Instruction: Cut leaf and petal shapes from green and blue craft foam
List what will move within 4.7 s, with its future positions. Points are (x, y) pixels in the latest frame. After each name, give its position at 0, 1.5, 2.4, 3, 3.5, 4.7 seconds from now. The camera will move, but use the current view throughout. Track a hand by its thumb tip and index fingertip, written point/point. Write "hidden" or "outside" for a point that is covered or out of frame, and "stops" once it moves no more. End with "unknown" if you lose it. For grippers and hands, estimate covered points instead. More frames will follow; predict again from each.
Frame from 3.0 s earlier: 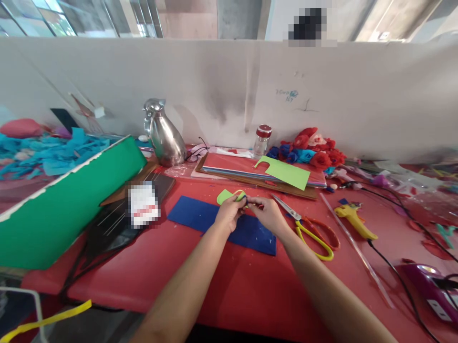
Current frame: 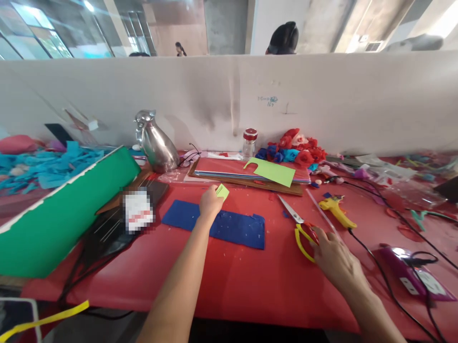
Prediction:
yellow and red scissors: (302, 227) (316, 226) stops
blue foam strip: (215, 224) (221, 219) (233, 203) stops
stack of green foam petals: (223, 191) (285, 199) (268, 203) (268, 202) (266, 200) (257, 208)
left hand: (225, 200)/(223, 194) (221, 210)/(224, 206) (215, 198)/(219, 200) (196, 247)/(202, 251) outside (259, 209)/(255, 207)
right hand: (315, 240)/(311, 230) (287, 200)/(291, 205) (271, 203)/(275, 208) (271, 202)/(277, 207) (268, 199)/(272, 203) (258, 207)/(261, 201)

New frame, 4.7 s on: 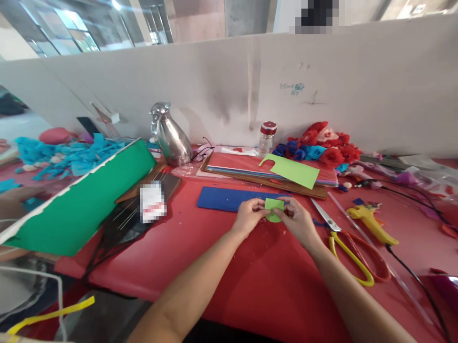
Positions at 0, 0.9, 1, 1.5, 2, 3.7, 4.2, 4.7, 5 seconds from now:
yellow and red scissors: (341, 238) (341, 238) (341, 238) (341, 238) (341, 238) (325, 218) (280, 223) stops
stack of green foam petals: (273, 210) (277, 210) (278, 208) (278, 205) (289, 225) (280, 227) stops
single green foam petal: hidden hidden hidden (285, 207) (297, 199) (247, 192) stops
left hand: (275, 211)/(270, 208) (273, 211)/(269, 207) (272, 209)/(269, 205) (269, 209)/(266, 202) (284, 224)/(283, 211) (246, 190)/(238, 192) stops
right hand: (275, 208)/(277, 201) (277, 209)/(281, 203) (281, 205)/(282, 201) (283, 202)/(284, 205) (303, 193)/(304, 197) (316, 233)/(310, 214) (285, 233)/(271, 225) (277, 225)/(273, 224) (275, 224)/(272, 223)

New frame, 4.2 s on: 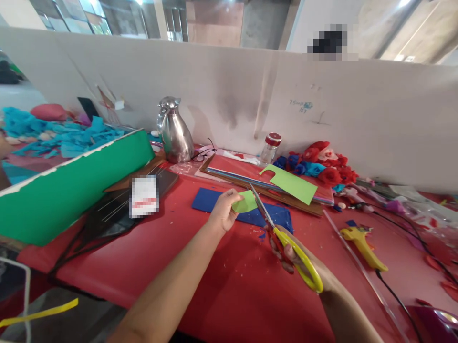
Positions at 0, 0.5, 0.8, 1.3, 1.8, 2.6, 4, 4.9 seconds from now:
yellow and red scissors: (278, 235) (280, 233) (279, 234) (301, 228) (309, 230) (307, 229) (278, 242) (278, 242)
single green foam petal: (245, 201) (246, 201) (246, 201) (244, 199) (273, 233) (242, 199) stops
left hand: (246, 197)/(235, 200) (246, 197)/(236, 201) (246, 197)/(235, 201) (248, 196)/(244, 192) (277, 226)/(272, 225) (248, 197)/(242, 199) stops
right hand: (283, 247)/(266, 236) (276, 238)/(268, 236) (272, 236)/(267, 234) (293, 225)/(278, 223) (298, 218)/(276, 220) (284, 228)/(276, 219) (278, 248)/(264, 245) (271, 242)/(266, 246)

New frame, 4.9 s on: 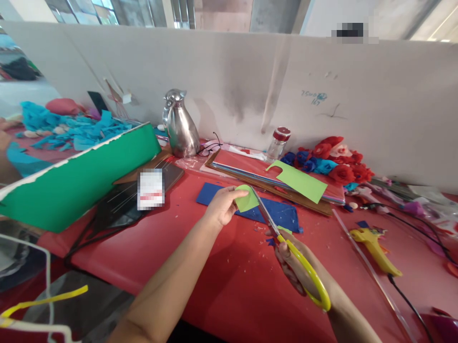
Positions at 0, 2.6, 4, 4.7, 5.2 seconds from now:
yellow and red scissors: (283, 242) hidden (342, 256) stops
blue foam strip: (248, 211) (248, 211) (256, 209) (245, 187) (254, 192)
stack of green foam petals: (286, 232) (286, 232) (286, 244) (310, 235) (310, 235)
single green foam petal: (246, 197) (200, 173) (216, 195) (209, 176) (214, 181)
left hand: (250, 193)/(247, 192) (203, 178)/(199, 178) (215, 192)/(213, 194) (202, 173)/(204, 175) (208, 180)/(207, 180)

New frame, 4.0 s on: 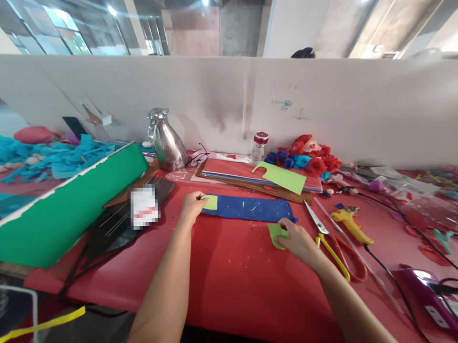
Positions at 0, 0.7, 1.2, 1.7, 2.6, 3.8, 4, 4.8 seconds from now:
yellow and red scissors: (327, 238) (327, 238) (329, 237) (308, 242) (242, 258) (233, 245) (234, 245) (238, 250)
blue foam strip: (247, 208) (233, 189) (243, 192) (245, 203) stops
stack of green foam petals: (278, 234) (298, 223) stops
single green foam petal: (210, 202) (201, 185) (206, 189) (212, 202) (213, 205) (213, 209) (213, 208) (209, 200)
left hand: (209, 200)/(207, 201) (194, 184)/(196, 185) (201, 189)/(200, 189) (211, 196)/(208, 199) (209, 206)/(207, 191) (207, 211)/(216, 199) (209, 206)/(216, 202) (210, 204)/(208, 203)
right hand: (278, 237)/(276, 231) (311, 225)/(312, 216) (331, 249)/(334, 236) unknown

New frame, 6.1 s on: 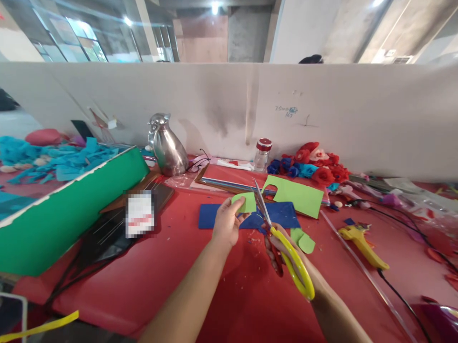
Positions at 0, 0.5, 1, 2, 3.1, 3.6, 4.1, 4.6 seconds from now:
yellow and red scissors: (275, 234) (274, 234) (276, 246) (271, 246) stops
single green foam petal: (245, 202) (239, 208) (234, 204) (238, 206) (236, 206) (236, 205) (243, 211) (243, 211)
left hand: (246, 198)/(240, 200) (240, 204)/(236, 203) (243, 205)/(238, 205) (244, 207)/(243, 206) (242, 207)/(241, 204) (241, 206)/(239, 203) (250, 213)/(248, 209) (249, 212)/(247, 208)
right hand: (267, 236)/(264, 232) (268, 230)/(271, 247) (270, 246)/(267, 248) (264, 246)/(263, 248) (263, 243)/(260, 244) (260, 242)/(260, 245) (266, 243)/(263, 246) (266, 240)/(267, 250)

